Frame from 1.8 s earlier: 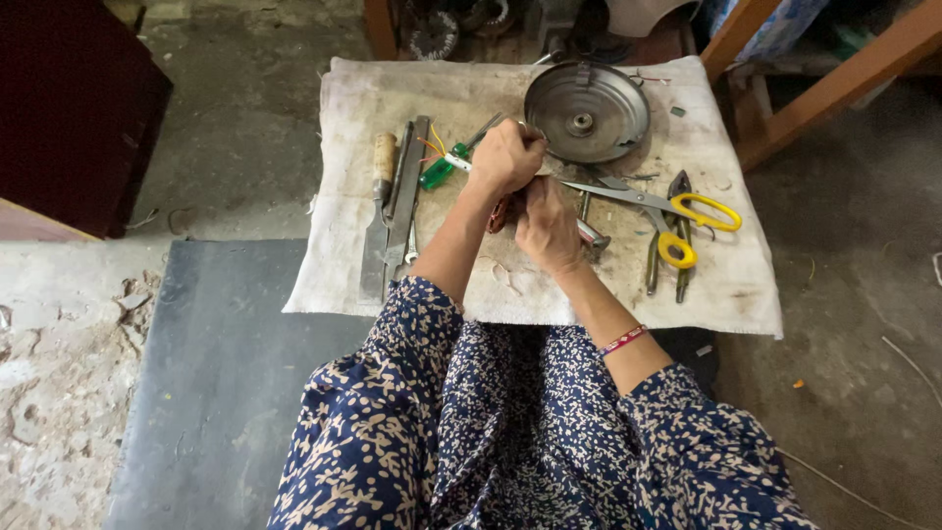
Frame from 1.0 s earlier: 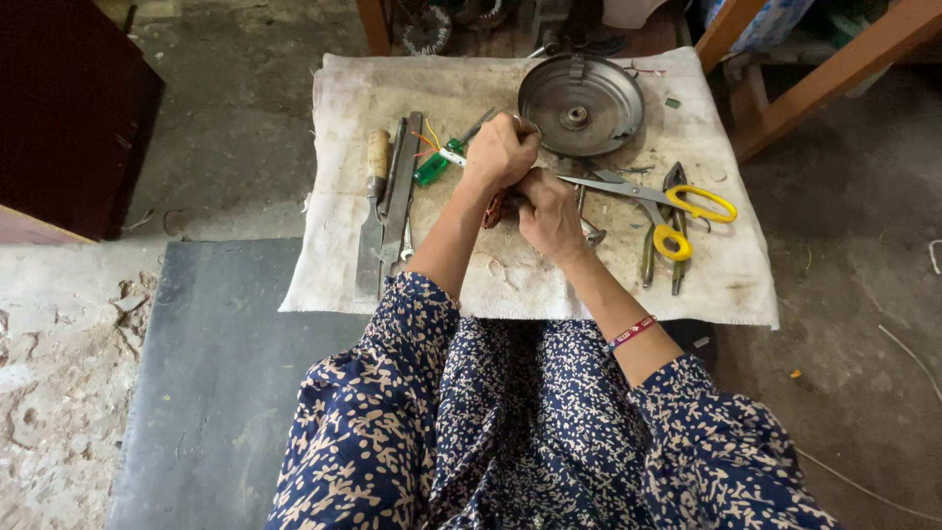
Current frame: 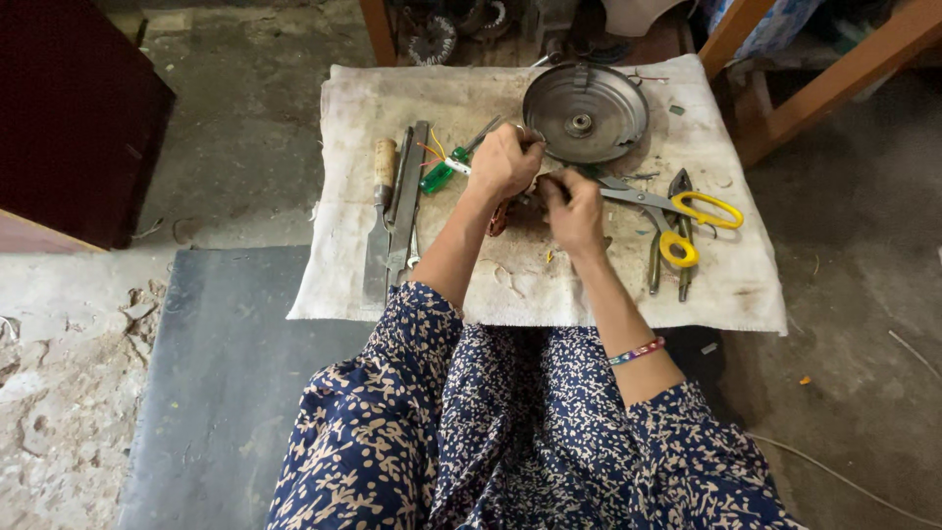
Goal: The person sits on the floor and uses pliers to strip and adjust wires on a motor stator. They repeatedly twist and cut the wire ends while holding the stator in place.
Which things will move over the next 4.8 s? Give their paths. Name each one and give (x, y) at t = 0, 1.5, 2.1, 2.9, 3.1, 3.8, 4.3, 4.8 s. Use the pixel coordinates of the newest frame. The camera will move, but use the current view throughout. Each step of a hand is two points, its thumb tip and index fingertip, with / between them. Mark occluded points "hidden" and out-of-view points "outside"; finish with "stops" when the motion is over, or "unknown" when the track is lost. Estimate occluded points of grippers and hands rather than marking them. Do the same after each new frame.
copper-wound motor stator with shaft: (508, 205) (505, 204) (502, 205) (504, 204) (500, 200) (505, 200) (505, 186) (502, 187)
dark piece of sandpaper: (552, 187) (527, 196) (524, 199) (521, 202) (522, 202) (527, 201) (526, 175) (521, 174)
left hand: (541, 143)/(538, 140) (539, 147)/(539, 140) (541, 147)/(537, 140) (540, 145)/(534, 138) (536, 140)/(533, 137) (539, 144)/(535, 137) (529, 120)/(509, 117) (520, 124)/(502, 119)
right hand: (547, 188)/(543, 183) (522, 193)/(523, 202) (525, 216)/(525, 194) (517, 197)/(522, 200) (521, 209)/(521, 195) (518, 193)/(523, 203) (535, 203)/(539, 202) (527, 181)/(523, 186)

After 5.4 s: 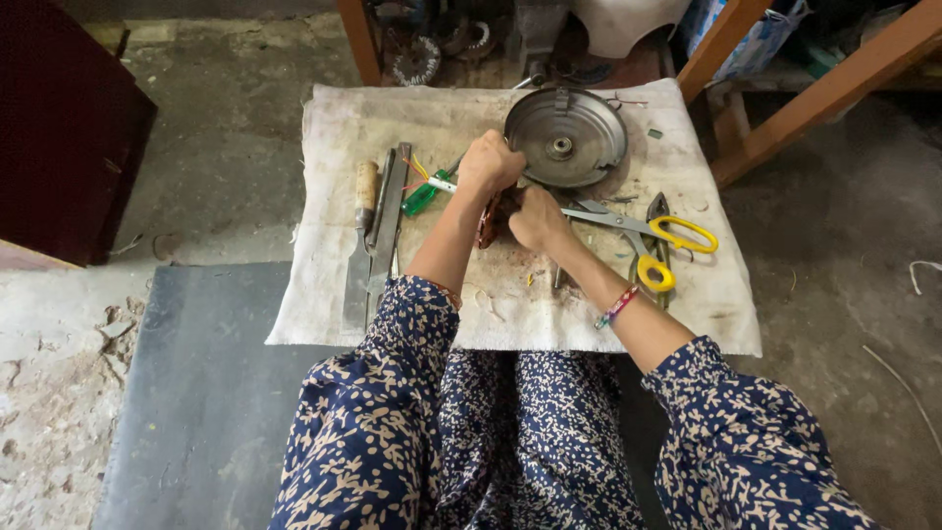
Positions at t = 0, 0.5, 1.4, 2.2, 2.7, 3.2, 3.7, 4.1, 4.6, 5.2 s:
dark piece of sandpaper: (514, 199) (503, 206) (539, 232) (529, 227) (514, 225) (507, 225) (546, 222) (542, 232) (532, 213) (510, 230)
left hand: (513, 154)/(499, 149) (514, 155)/(496, 151) (522, 175)/(521, 169) (528, 184)/(531, 175) (525, 175)/(525, 167) stops
right hand: (514, 211)/(512, 212) (500, 210)/(496, 208) (548, 223)/(535, 225) (524, 223)/(529, 211) (500, 226)/(509, 215) (506, 225)/(506, 212) (545, 224)/(544, 215) (544, 227)/(548, 223) (533, 220)/(524, 214) (503, 228)/(505, 222)

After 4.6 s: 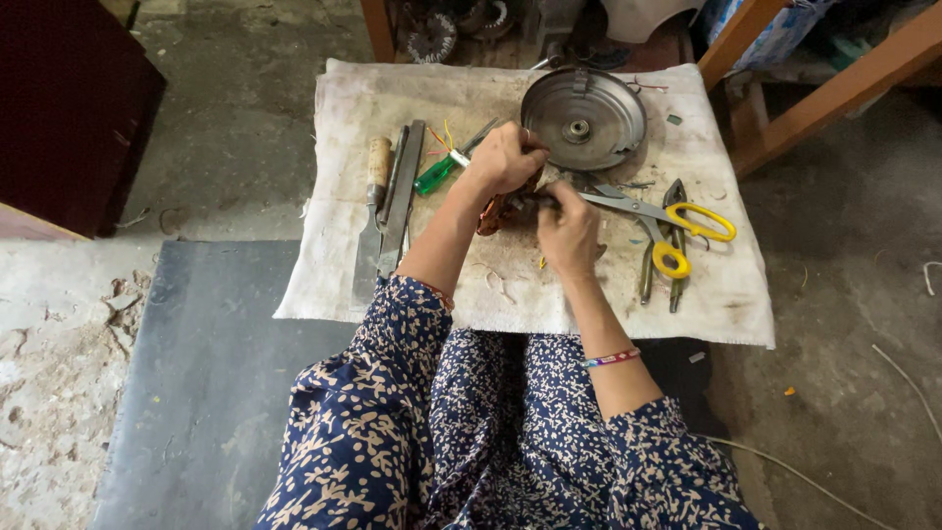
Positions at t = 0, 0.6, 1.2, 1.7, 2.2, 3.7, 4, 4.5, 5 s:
dark piece of sandpaper: (548, 196) (525, 212) (514, 203) hidden hidden hidden hidden hidden hidden
right hand: (549, 203)/(540, 196) (518, 210)/(520, 203) (515, 210)/(522, 193) (519, 222)/(522, 204) (529, 216)/(531, 202) (527, 218)/(525, 199) (521, 211)/(526, 210) (520, 215)/(528, 217) (518, 216)/(524, 208)

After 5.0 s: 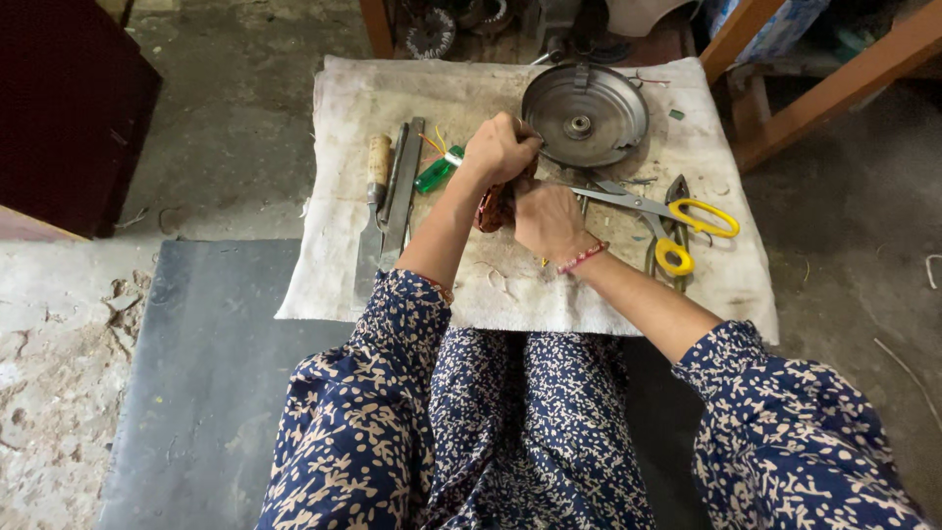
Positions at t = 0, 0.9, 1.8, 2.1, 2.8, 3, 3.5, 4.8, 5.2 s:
copper-wound motor stator with shaft: (499, 194) (497, 195) (499, 197) (497, 196) (506, 206) (510, 204) (521, 207) (500, 193) (496, 196)
dark piece of sandpaper: hidden hidden hidden hidden (593, 215) (600, 213) (593, 228) (579, 240) (560, 220)
left hand: (535, 140)/(533, 137) (537, 140)/(535, 134) (535, 143)/(532, 138) (535, 142)/(534, 138) (549, 168)/(516, 161) (555, 186)/(537, 173) (546, 164)/(532, 170) (513, 142)/(504, 133) (515, 138)/(504, 135)
right hand: (517, 210)/(523, 202) (519, 205)/(526, 196) (523, 214)/(522, 204) (520, 208)/(521, 198) (606, 189)/(592, 209) (630, 183)/(593, 209) (585, 223)/(586, 221) (576, 241)/(581, 236) (550, 212)/(564, 221)

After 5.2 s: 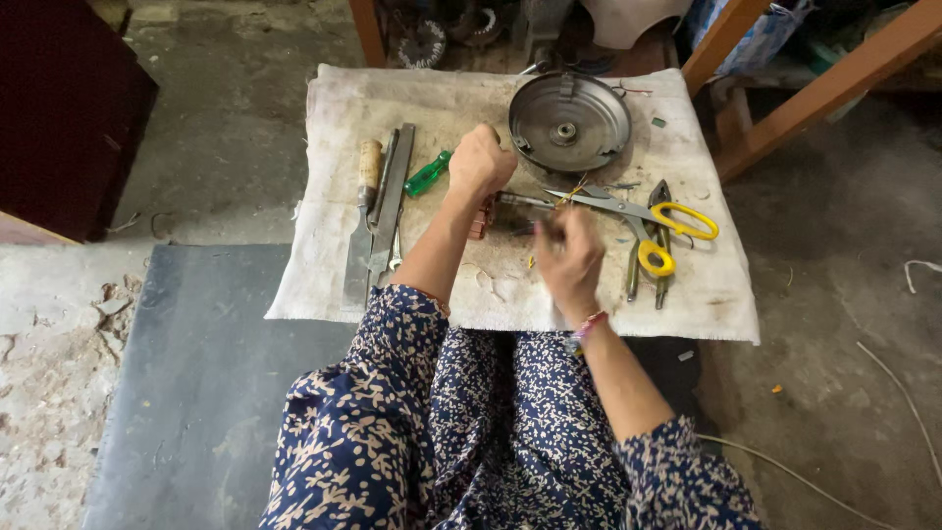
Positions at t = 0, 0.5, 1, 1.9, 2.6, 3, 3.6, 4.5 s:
dark piece of sandpaper: (548, 227) (534, 198) (519, 203) (517, 200) (511, 199) (518, 197) (520, 198) (506, 209)
right hand: (537, 218)/(552, 227) (536, 206)/(540, 198) (516, 220)/(528, 217) (518, 210)/(518, 197) (511, 225)/(516, 209) (521, 217)/(519, 204) (521, 207)/(522, 190) (515, 214)/(510, 207)

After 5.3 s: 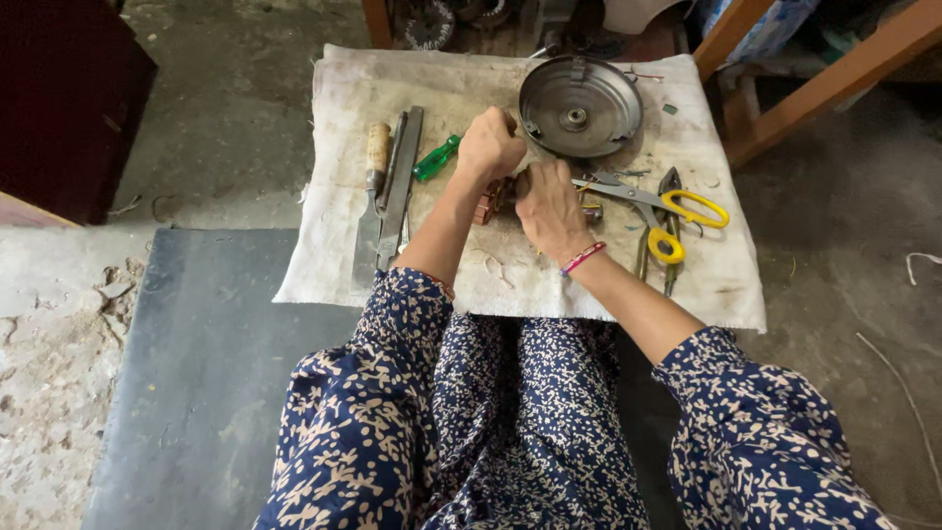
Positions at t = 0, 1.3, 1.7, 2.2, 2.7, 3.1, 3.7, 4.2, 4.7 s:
dark piece of sandpaper: (520, 185) (516, 192) (512, 189) (511, 191) (512, 181) (511, 187) (541, 165) (532, 177) (535, 184)
right hand: (524, 197)/(532, 187) (523, 208)/(532, 204) (519, 196)/(533, 206) (525, 203)/(532, 198) (523, 199)/(527, 192) (522, 200)/(526, 194) (535, 157)/(549, 169) (541, 195)/(537, 173) (548, 195)/(541, 182)

